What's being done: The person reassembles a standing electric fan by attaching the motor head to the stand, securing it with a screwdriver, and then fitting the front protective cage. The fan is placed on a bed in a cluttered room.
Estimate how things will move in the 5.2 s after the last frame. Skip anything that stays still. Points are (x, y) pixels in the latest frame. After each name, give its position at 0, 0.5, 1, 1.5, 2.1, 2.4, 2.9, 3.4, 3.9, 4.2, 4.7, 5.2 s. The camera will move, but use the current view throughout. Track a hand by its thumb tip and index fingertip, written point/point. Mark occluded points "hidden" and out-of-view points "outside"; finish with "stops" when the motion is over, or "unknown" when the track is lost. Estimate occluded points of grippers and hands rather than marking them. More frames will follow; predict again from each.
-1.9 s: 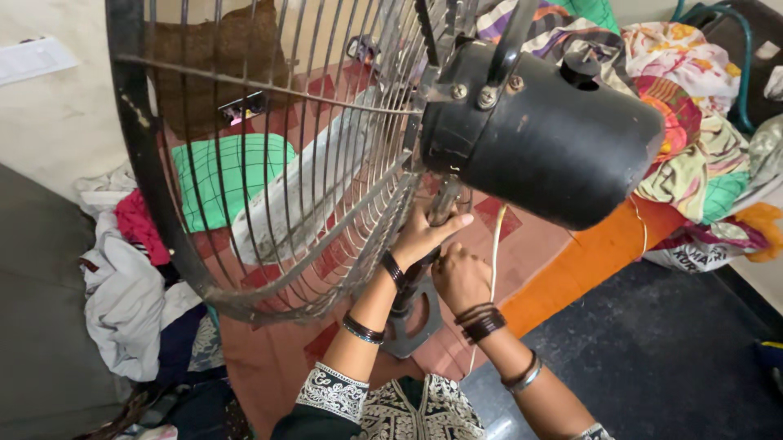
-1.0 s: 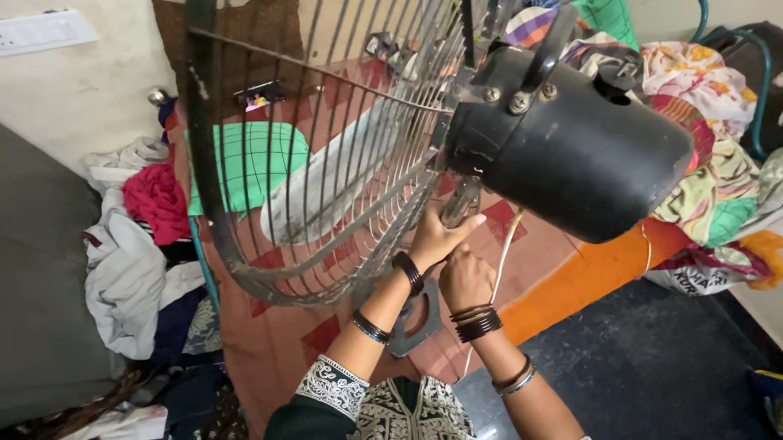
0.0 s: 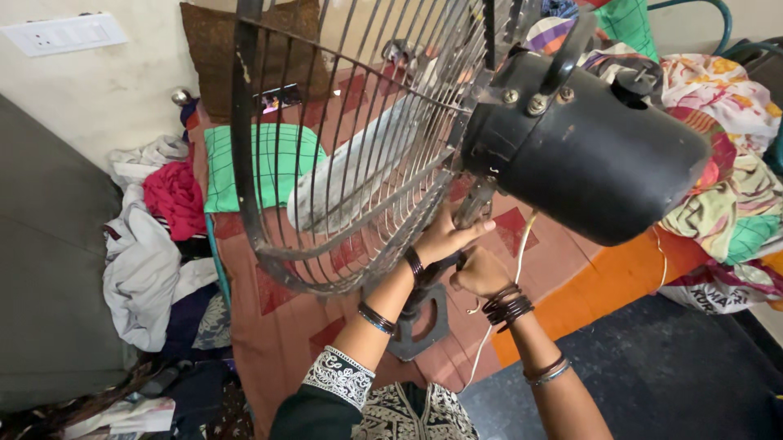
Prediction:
left hand: (492, 224)/(474, 228) (492, 224)/(468, 232) (493, 226)/(489, 217) (492, 228)/(481, 225) (489, 231)/(479, 228) (491, 230)/(474, 230) (488, 231)/(470, 234) (488, 231)/(469, 235) (487, 231)/(477, 224) (485, 229)/(473, 225) (486, 232)/(470, 230) (486, 231)/(472, 232)
right hand: (458, 281)/(460, 279) (456, 270)/(462, 261) (463, 261)/(466, 250) (462, 268)/(463, 265) (446, 272)/(452, 253) (453, 270)/(457, 249) (458, 269)/(466, 251) (459, 270)/(459, 266) (453, 264)/(459, 249) (458, 266)/(466, 257) (458, 276)/(457, 261) (455, 277)/(460, 270)

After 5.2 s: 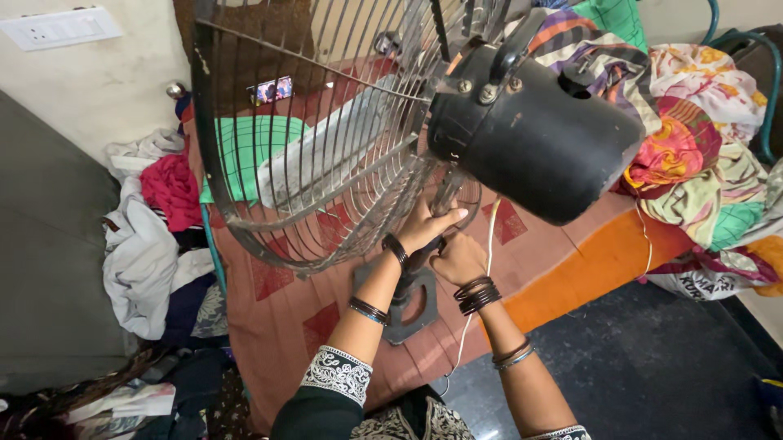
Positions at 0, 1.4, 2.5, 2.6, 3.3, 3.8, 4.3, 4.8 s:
black standing fan: (437, 120) (437, 126) (453, 114) (447, 115) (444, 113) (442, 123) (445, 126) (457, 120)
left hand: (464, 211)/(451, 212) (404, 232)/(391, 213) (408, 262)/(385, 245) (410, 252)/(396, 238) (438, 236)/(424, 209) (371, 225)/(387, 213) (377, 234)/(384, 212) (394, 250)/(370, 232)
right hand: (437, 256)/(442, 250) (451, 251)/(476, 205) (430, 182)/(428, 177) (429, 181)/(437, 179) (430, 180)/(437, 183) (423, 203)/(427, 201) (457, 227)/(444, 211) (471, 245)/(460, 214)

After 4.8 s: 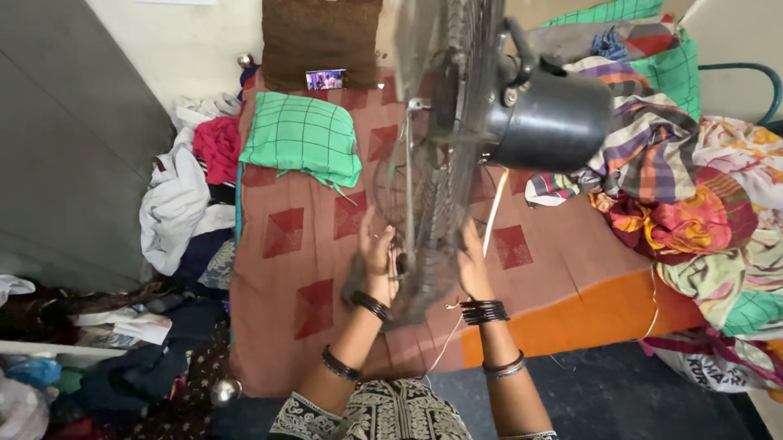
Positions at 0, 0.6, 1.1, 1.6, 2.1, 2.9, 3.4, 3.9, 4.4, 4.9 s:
black standing fan: (465, 120) (479, 150) (493, 149) (502, 119) (485, 128) (493, 118) stops
round wire front fan cage: (438, 196) (438, 196) (438, 196) (438, 196) (455, 198) (603, 293) (552, 307) (491, 166) (510, 72) (507, 46)
left hand: (388, 232)/(372, 212) (432, 244)/(422, 233) (446, 241)/(450, 235) (433, 225)/(433, 227) (425, 223)/(426, 217) (420, 219)/(421, 211) (392, 324)/(385, 303) (317, 327)/(331, 316) (311, 295)/(319, 257) (307, 264)/(263, 238)
right hand: (459, 245)/(457, 215) (540, 254)/(538, 231) (544, 206)/(514, 203) (450, 237)/(453, 234) (454, 236)/(453, 234) (626, 263)/(618, 233) (673, 292)/(702, 254) (599, 196)/(582, 166) (607, 112)/(583, 83) (613, 88)/(593, 56)

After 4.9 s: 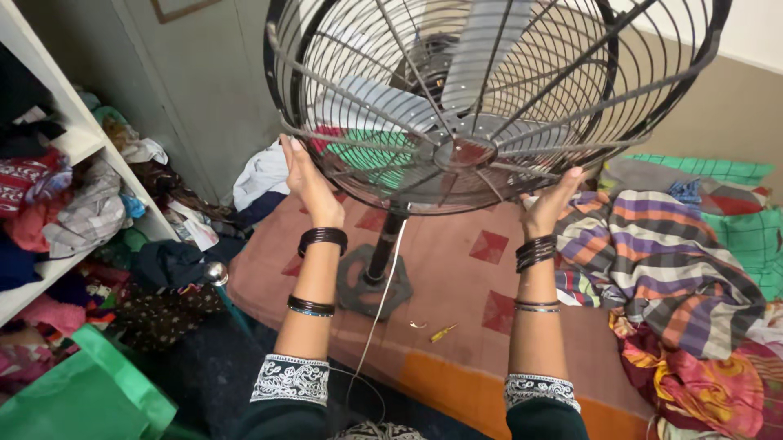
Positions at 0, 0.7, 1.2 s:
round wire front fan cage: (483, 95) (464, 93) (463, 94)
left hand: (294, 144)/(286, 134) (308, 146)/(309, 131) (305, 148)/(295, 130)
right hand: (579, 174)/(584, 158) (568, 181)/(568, 166) (564, 194)/(588, 188)

